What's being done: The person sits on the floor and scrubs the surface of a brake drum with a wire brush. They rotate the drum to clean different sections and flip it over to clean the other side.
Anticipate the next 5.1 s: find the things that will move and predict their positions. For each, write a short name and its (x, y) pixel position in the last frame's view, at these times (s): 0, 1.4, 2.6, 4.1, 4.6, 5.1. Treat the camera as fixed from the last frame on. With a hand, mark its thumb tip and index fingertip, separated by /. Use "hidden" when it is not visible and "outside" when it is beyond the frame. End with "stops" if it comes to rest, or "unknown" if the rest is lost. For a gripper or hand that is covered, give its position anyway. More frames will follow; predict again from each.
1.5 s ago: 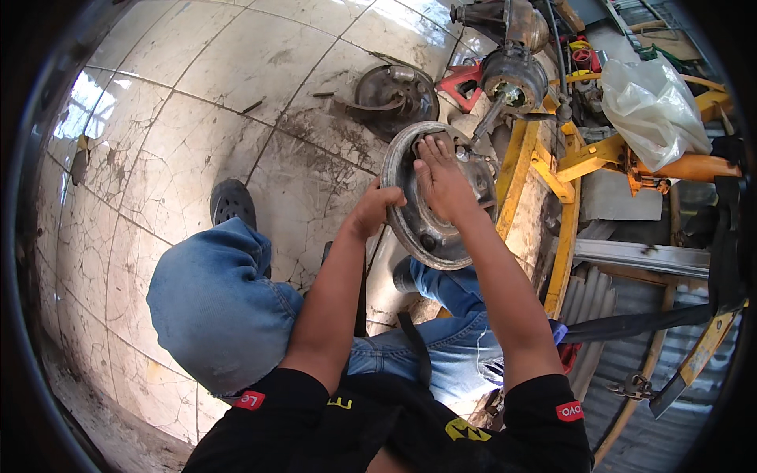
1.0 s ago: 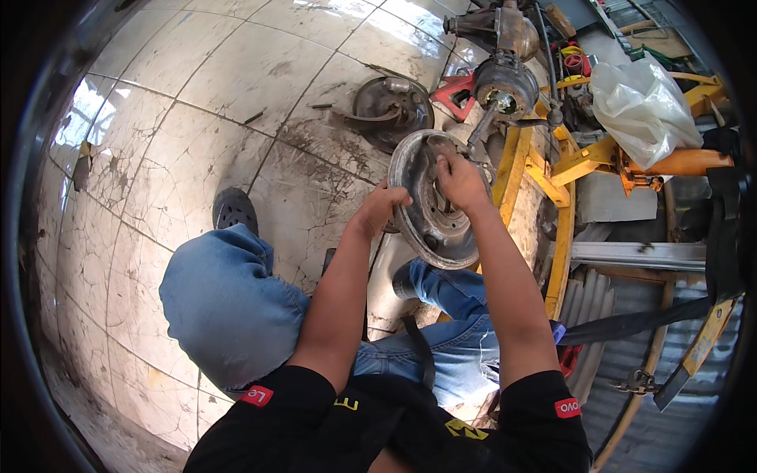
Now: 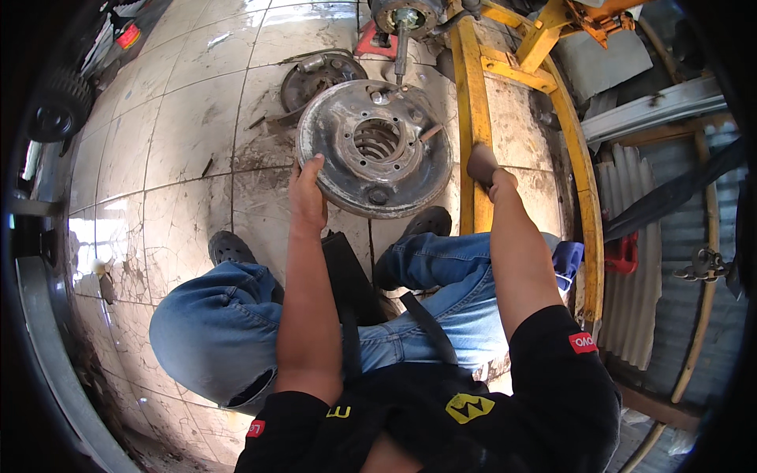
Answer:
round metal brake backing plate with hose: (375, 147) (379, 144) (351, 116) (275, 167) (278, 172) (262, 174)
left hand: (317, 157)/(316, 147) (334, 156)/(330, 140) (261, 144)/(276, 125) (154, 133)/(155, 133) (177, 155)/(172, 145) (172, 163)/(168, 151)
right hand: (499, 171)/(496, 172) (451, 110)/(444, 116) (455, 82)/(438, 60) (290, 162)/(290, 162) (289, 166)/(290, 163) (272, 168)/(274, 166)

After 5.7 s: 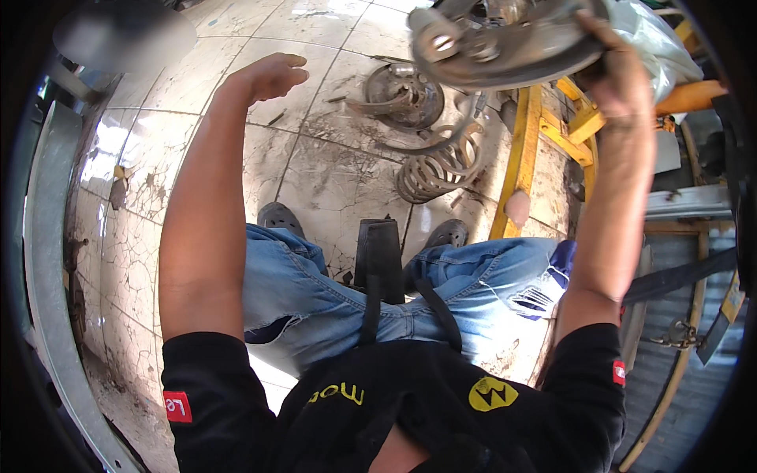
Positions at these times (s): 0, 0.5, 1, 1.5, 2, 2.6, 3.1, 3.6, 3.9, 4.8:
round metal brake backing plate with hose: (509, 41) (598, 68) (536, 116) (527, 124) (510, 118) (383, 89) (373, 117) (371, 117) (370, 118) (377, 122)
rusty coil spring: (440, 166) (440, 166) (435, 156) (390, 133) (376, 134) (367, 138) (367, 138) (367, 138) (365, 137) (371, 138)
left hand: (297, 79)/(294, 66) (380, 112)/(371, 106) (418, 134)/(420, 140) (349, 114)/(358, 117) (338, 119)/(341, 122) (304, 89)/(322, 101) (319, 115)/(327, 117) (311, 103)/(331, 104) (316, 138)/(333, 140) (349, 179)/(350, 163)
right hand: (580, 11)/(564, 9) (650, 53)/(640, 48) (575, 103)/(568, 100) (552, 111)/(546, 107) (527, 108)/(520, 108) (404, 141)/(408, 130) (395, 168)/(391, 153) (426, 115)/(413, 120) (427, 123)/(413, 125) (407, 154)/(405, 150)

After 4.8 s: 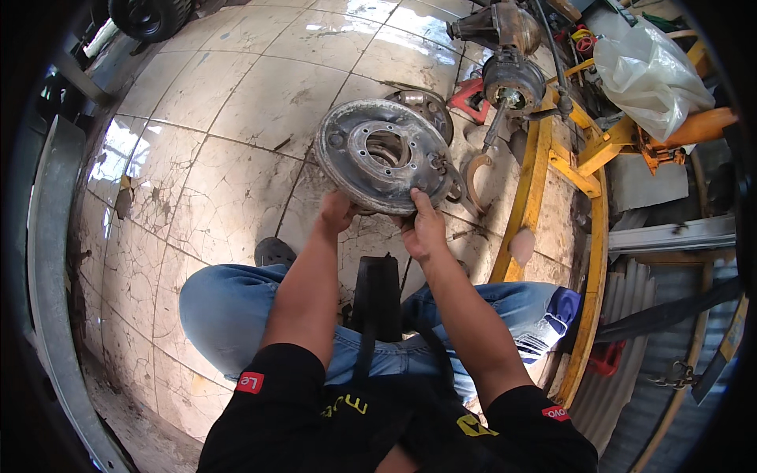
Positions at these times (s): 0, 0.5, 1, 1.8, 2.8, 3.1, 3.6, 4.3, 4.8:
round metal brake backing plate with hose: (384, 155) (376, 158) (385, 155) (368, 172) (364, 163) (365, 161) (370, 161) (380, 160) (377, 163)
brown piece of sandpaper: (522, 246) (522, 246) (522, 246) (522, 246) (522, 246) (525, 237) (516, 242) (389, 104) (340, 131)
left hand: (355, 208)/(356, 192) (322, 152)/(333, 147) (335, 167)/(338, 156) (315, 161)/(322, 146) (298, 135)/(305, 137) (298, 132)/(310, 136) (301, 130)/(312, 137) (316, 141)/(316, 150) (318, 142)/(320, 144)
right hand: (412, 190)/(411, 185) (406, 192)/(403, 188) (477, 144)/(469, 147) (411, 185)/(398, 184) (443, 162)/(438, 158) (507, 204)/(519, 205) (513, 220)/(520, 218) (393, 120)/(392, 104) (351, 153)/(367, 125)

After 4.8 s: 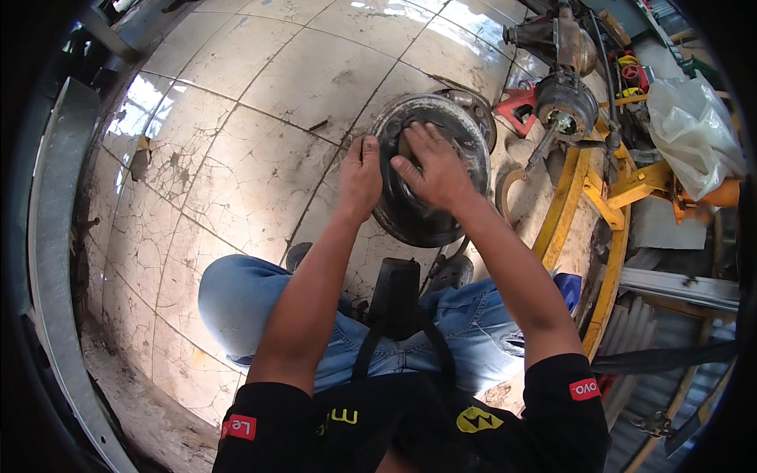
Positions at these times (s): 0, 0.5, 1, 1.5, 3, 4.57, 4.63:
brown piece of sandpaper: (409, 142) (399, 142) (403, 131) (414, 138) (402, 139) (400, 145) (434, 130)
right hand: (403, 155)/(422, 125) (412, 156)/(429, 125) (413, 153)/(428, 123) (416, 165)/(425, 131) (412, 148)/(423, 126) (401, 165)/(408, 133) (410, 153)/(421, 127)

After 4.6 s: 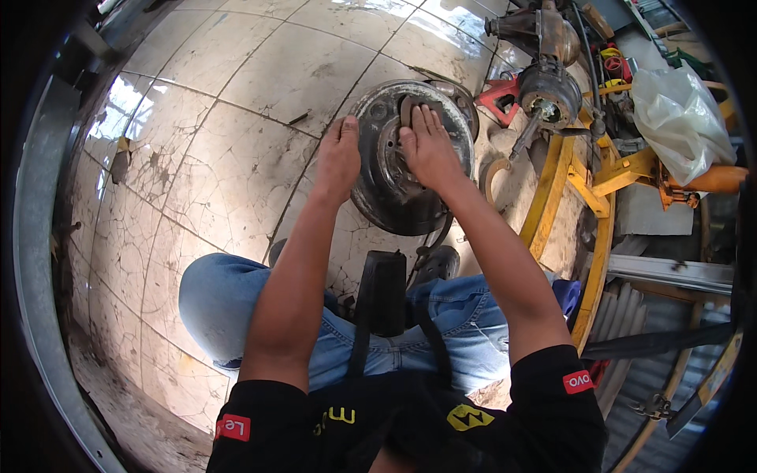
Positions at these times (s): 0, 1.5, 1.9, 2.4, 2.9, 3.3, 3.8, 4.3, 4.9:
brown piece of sandpaper: (412, 111) (399, 113) (401, 114) (411, 116) (410, 115) (410, 117) (385, 81) (394, 76) (348, 107)
left hand: (343, 119)/(348, 121) (348, 123)/(349, 123) (351, 122)/(354, 125) (345, 120)/(350, 124) (348, 123)/(356, 127) (352, 122)/(356, 127) (371, 157)/(370, 142) stops
right hand: (387, 144)/(396, 117) (377, 116)/(414, 103) (375, 117)/(413, 111) (392, 120)/(412, 114) (389, 128)/(413, 111) (409, 143)/(416, 112) (377, 115)/(372, 92) (376, 107)/(368, 91) (372, 112)/(357, 106)

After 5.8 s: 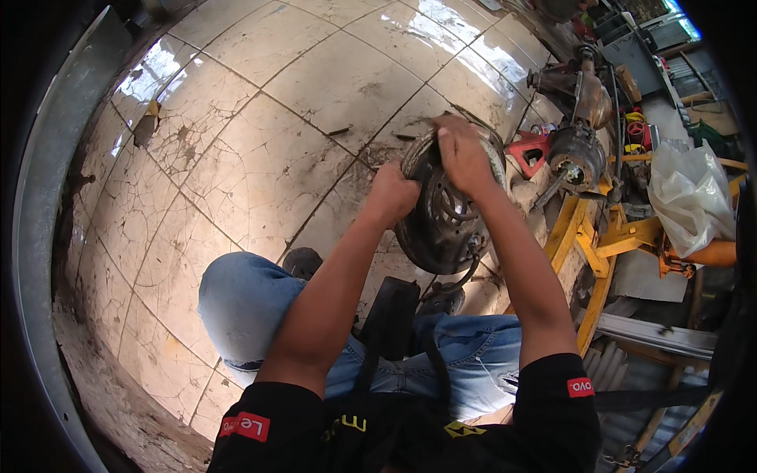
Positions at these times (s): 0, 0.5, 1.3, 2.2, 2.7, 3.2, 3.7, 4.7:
brown piece of sandpaper: (440, 122) (431, 125) (398, 137) (450, 119) (402, 144) (404, 142) (421, 126) (440, 114)
left hand: (416, 184)/(416, 173) (417, 181)/(417, 169) (414, 180)/(415, 168) (409, 178)/(403, 171) (413, 203)/(412, 183) (404, 200)/(401, 184) stops
right hand: (439, 135)/(426, 127) (434, 149)/(423, 134) (428, 151)/(417, 132) (442, 127)/(434, 117) (406, 162)/(394, 152) (412, 151)/(402, 140) (411, 148)/(404, 135) (430, 139)/(423, 126)

